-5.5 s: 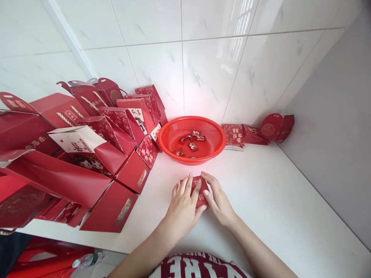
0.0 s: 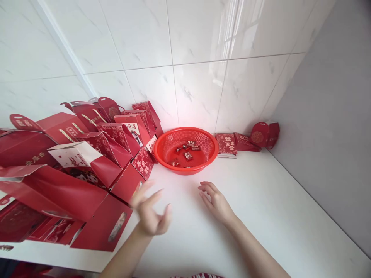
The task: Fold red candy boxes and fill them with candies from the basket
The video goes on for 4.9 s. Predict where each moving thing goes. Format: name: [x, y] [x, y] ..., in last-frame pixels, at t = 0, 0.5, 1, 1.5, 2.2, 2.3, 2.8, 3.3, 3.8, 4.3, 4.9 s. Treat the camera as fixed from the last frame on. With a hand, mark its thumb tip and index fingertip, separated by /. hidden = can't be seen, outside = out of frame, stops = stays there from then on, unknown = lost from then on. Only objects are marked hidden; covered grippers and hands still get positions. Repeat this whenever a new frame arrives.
red floral tapered candy box: [225, 144] [225, 144] [225, 144] [225, 144] [225, 144] [226, 142] [251, 181] [205, 196] [202, 189] [200, 192] [197, 192]
right hand: [204, 193]/[199, 189] [221, 176]/[227, 169] [223, 162]/[232, 158] [223, 162]/[226, 155] [221, 159]/[224, 152] [223, 158]/[225, 153] [267, 142]/[262, 155] [211, 169]/[216, 178] [207, 177]/[208, 174] [204, 175]/[203, 178] [204, 177]/[205, 183]

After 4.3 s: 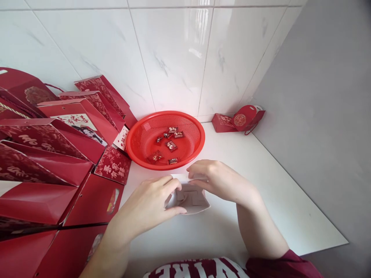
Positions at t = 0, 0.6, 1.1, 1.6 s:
red floral tapered candy box: [190, 198] [187, 199] [189, 200] [186, 174]
left hand: [182, 209]/[176, 199] [178, 207]/[172, 202] [172, 211]/[182, 197] [148, 184]/[139, 149]
right hand: [194, 179]/[194, 183] [195, 183]/[197, 190] [197, 183]/[200, 191] [220, 173]/[220, 176]

